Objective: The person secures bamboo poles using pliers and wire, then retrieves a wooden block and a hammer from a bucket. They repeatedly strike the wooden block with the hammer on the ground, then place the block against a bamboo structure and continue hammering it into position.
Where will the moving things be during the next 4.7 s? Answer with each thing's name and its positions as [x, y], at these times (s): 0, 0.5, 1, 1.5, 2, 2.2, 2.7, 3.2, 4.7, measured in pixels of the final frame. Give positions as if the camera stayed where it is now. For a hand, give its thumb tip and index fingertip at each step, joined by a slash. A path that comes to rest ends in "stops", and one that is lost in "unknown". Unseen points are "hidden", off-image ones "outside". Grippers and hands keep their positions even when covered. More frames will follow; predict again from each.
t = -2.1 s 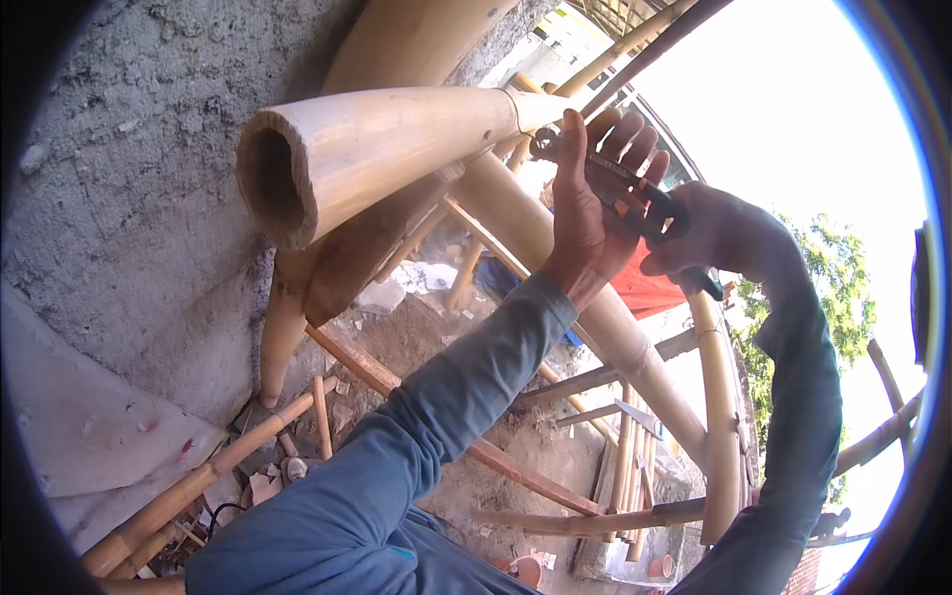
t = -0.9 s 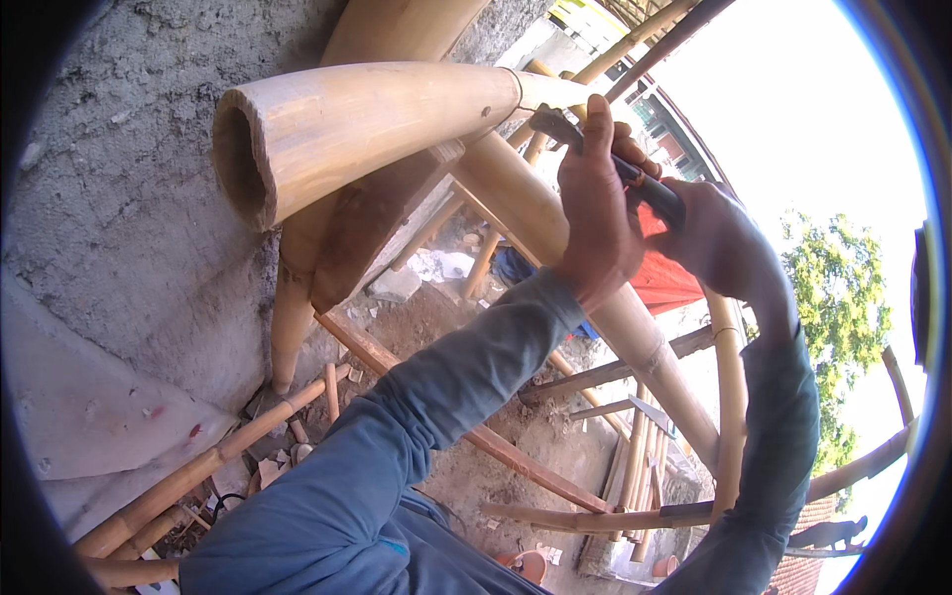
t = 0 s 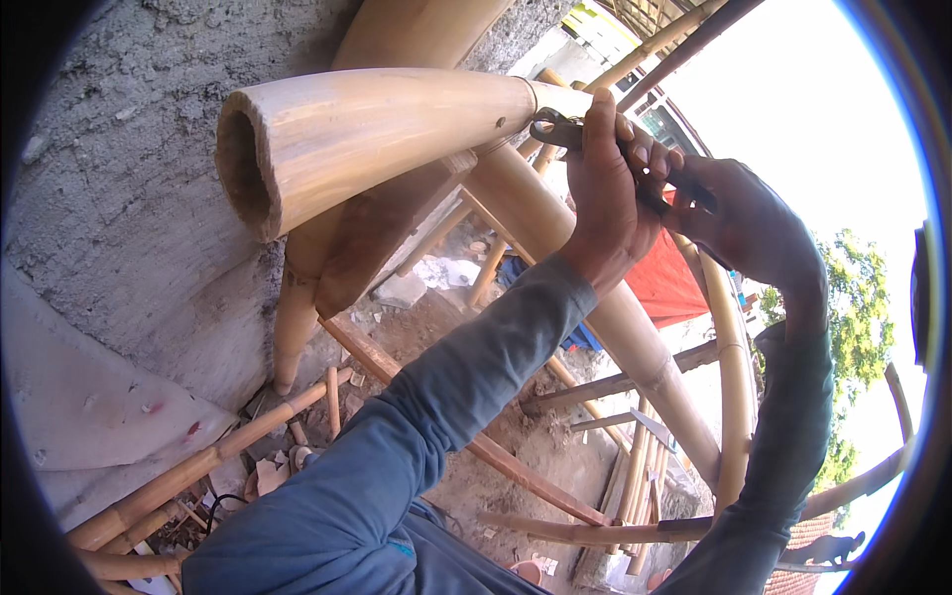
black pliers with orange accents: [617, 156] [593, 125] [615, 145] [601, 132] [607, 133] [601, 126] [607, 157] [593, 119] [608, 154]
left hand: [595, 92]/[620, 134] [570, 73]/[600, 110] [590, 75]/[611, 109] [579, 67]/[604, 104] [589, 87]/[612, 112] [581, 84]/[611, 106] [614, 95]/[614, 116] [606, 74]/[614, 100] [607, 91]/[624, 127]
right hand: [682, 235]/[670, 180] [630, 133]/[637, 116] [657, 202]/[652, 180] [658, 138]/[662, 126] [655, 151]/[654, 133] [644, 135]/[645, 119] [644, 211]/[652, 206] [645, 135]/[649, 119] [652, 207]/[649, 205]

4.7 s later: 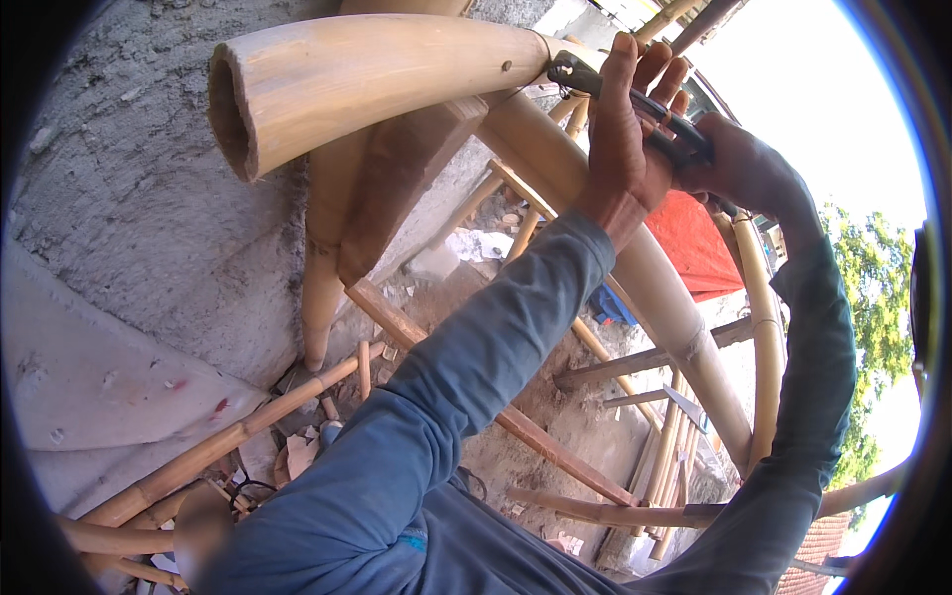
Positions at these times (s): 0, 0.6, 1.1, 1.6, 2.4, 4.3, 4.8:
black pliers with orange accents: [632, 107] [629, 109] [605, 89] [672, 177] [495, 444] hidden hidden
left hand: [622, 38]/[646, 76] [617, 61]/[633, 75] [609, 34]/[632, 62] [578, 87]/[631, 109] [569, 62]/[544, 26] [687, 395]/[705, 353] [492, 533]/[487, 519]
right hand: [682, 164]/[680, 163] [686, 152]/[684, 129] [698, 153]/[698, 113] [693, 174]/[663, 209] [496, 465]/[496, 458] [494, 567]/[491, 566] outside

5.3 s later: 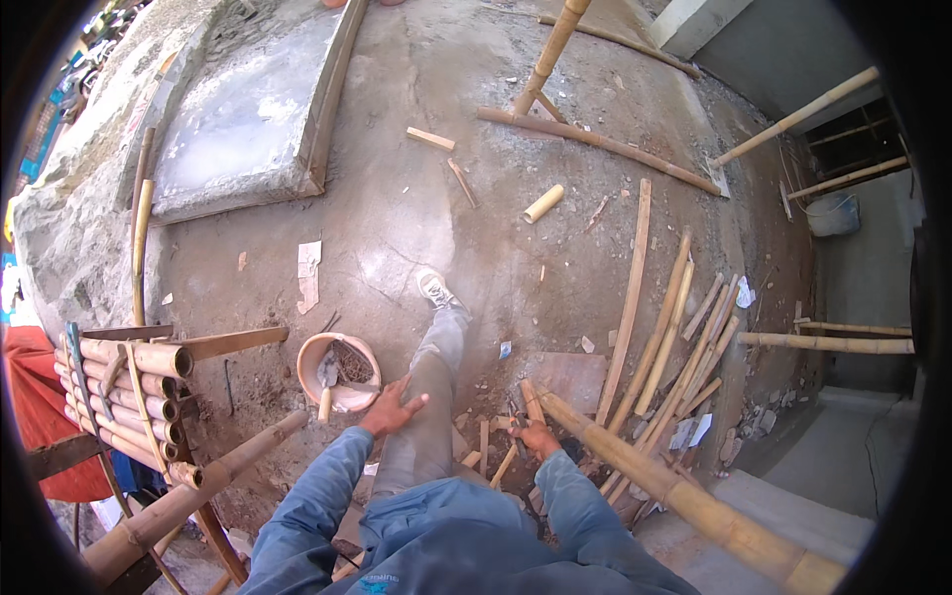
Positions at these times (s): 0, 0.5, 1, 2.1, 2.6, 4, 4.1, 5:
black pliers with orange accents: [515, 416] [514, 240] [432, 165] [456, 152] [469, 190] [340, 239] [340, 239] hidden
short wooden block: [430, 138] [430, 138] [430, 138] [445, 185] [495, 235] [448, 340] [419, 358] [101, 378]
left hand: [424, 401]/[408, 374] [461, 298]/[427, 288] [456, 268]/[426, 283] [496, 246]/[447, 256] [503, 217]/[468, 233] [447, 361]/[439, 375] [408, 374]/[402, 388] [115, 553]/outside
right hand: [507, 429]/[510, 432] [520, 287]/[533, 289] [445, 199]/[454, 195] [454, 175]/[450, 186] [473, 221]/[488, 234] [435, 293]/[407, 289] [440, 338]/[403, 340] [89, 377]/[98, 372]

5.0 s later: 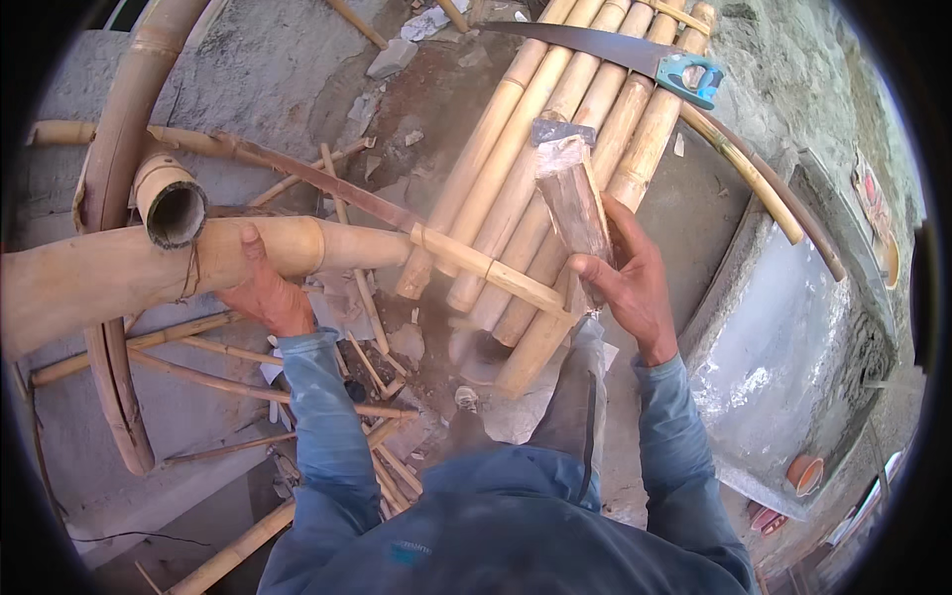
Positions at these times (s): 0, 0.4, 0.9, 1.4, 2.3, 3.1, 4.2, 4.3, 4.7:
short wooden block: [574, 213] [556, 120] [388, 148] [264, 218] [317, 215] [318, 193] [266, 256] [268, 261] [290, 236]
left hand: [249, 223]/[205, 230] [235, 255]/[200, 272] [246, 292]/[226, 300] [284, 291]/[260, 298] [293, 229]/[260, 242] [331, 190]/[272, 272] [307, 217]/[237, 297] [305, 226]/[240, 302] [323, 215]/[250, 297]
right hand: [562, 266]/[587, 207] [565, 161]/[561, 117] [413, 168]/[396, 135] [287, 240]/[260, 205] [308, 224]/[278, 187] [313, 206]/[291, 169] [400, 146]/[358, 167] [425, 128]/[382, 144] [335, 138]/[309, 174]

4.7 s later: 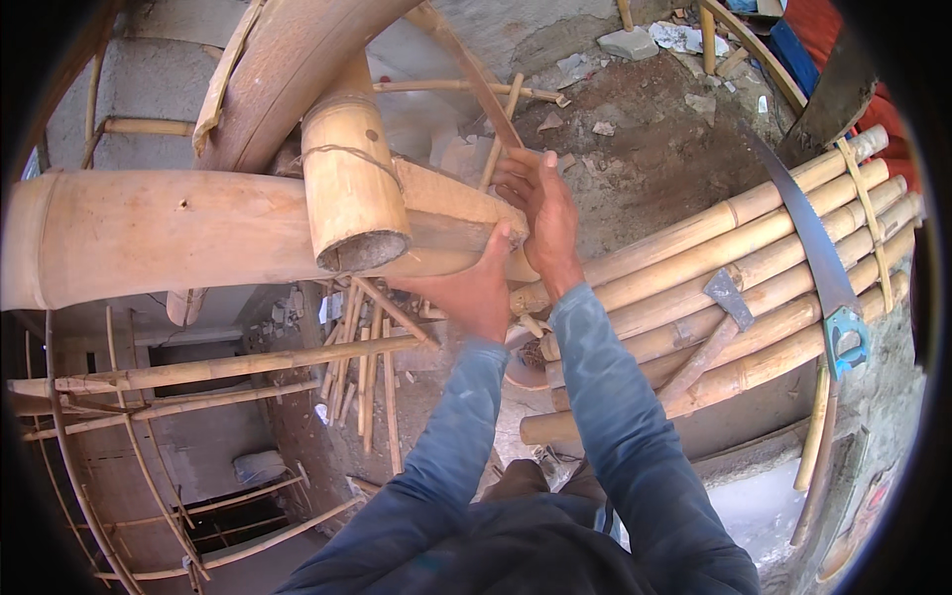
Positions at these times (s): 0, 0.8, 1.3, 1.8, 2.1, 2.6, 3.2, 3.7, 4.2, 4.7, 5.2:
short wooden block: [454, 217] [508, 142] [562, 163] [495, 466] [517, 492] [495, 502] [495, 496] [505, 493] [498, 499] [511, 497] [534, 496]
left hand: [498, 226]/[381, 248] [524, 283]/[547, 253] [497, 408]/[498, 381] [475, 468]/[490, 462] [498, 483]/[505, 485] [483, 494]/[486, 500] [484, 489]/[486, 493] [491, 486]/[496, 486] [488, 493]/[490, 495] [496, 491]/[502, 491] [521, 491]/[520, 494]
right hand: [557, 156]/[507, 158] [523, 198]/[518, 189] [518, 243]/[522, 241] [485, 491]/[504, 482] [549, 385]/[552, 386] [559, 357]/[563, 357] [566, 357]/[571, 354] [563, 364]/[564, 364] [562, 358]/[562, 356] [540, 360]/[538, 359] [534, 359]/[534, 354]

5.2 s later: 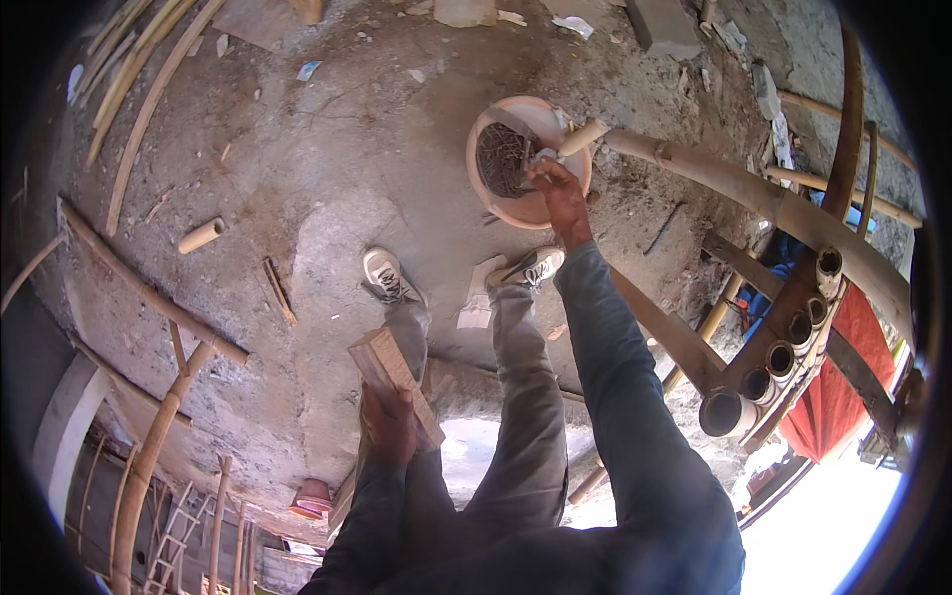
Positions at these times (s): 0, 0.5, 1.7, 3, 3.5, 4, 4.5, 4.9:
short wooden block: [396, 388] [380, 256] [369, 222] stops
wooden-handled hammer: [767, 388] [767, 388] [767, 388] [540, 443] [478, 285] [428, 220] [403, 215] [403, 212]
small bunch of nails: [528, 164] [488, 288] [378, 334] [420, 418] [428, 383] hidden hidden hidden
left hand: [408, 393]/[372, 378] [385, 270]/[357, 252] [374, 349]/[376, 345] [420, 426]/[419, 418] [434, 384]/[432, 378] [383, 246]/[384, 242] [373, 223]/[376, 221] [373, 221]/[375, 221]
right hand: [531, 171]/[530, 163] [489, 299]/[487, 289] [781, 386]/[783, 386] [563, 471]/[550, 434] [483, 303]/[486, 283] [431, 232]/[430, 214] [415, 228]/[413, 210] [416, 227]/[415, 210]

